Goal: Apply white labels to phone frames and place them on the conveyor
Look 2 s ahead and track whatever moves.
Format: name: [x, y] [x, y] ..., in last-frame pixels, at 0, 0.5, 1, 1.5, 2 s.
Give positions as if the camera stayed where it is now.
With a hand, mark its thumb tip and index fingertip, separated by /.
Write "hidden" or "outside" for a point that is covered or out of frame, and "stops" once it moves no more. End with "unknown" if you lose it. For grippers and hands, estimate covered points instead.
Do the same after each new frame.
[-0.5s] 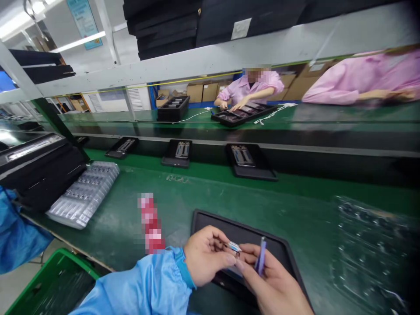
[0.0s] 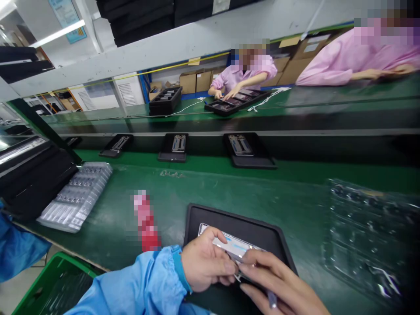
purple pen-like pry tool: [271, 297] [289, 293] [241, 247] [237, 247] [239, 243]
small phone component with flex cable: [236, 264] [247, 257] hidden hidden hidden
left hand: [238, 270]/[224, 244] [240, 252]/[233, 231] [224, 240]/[231, 227] stops
right hand: [248, 283]/[236, 270] [263, 268]/[254, 262] [249, 245]/[239, 240] [242, 245]/[237, 242] [243, 241]/[238, 238]

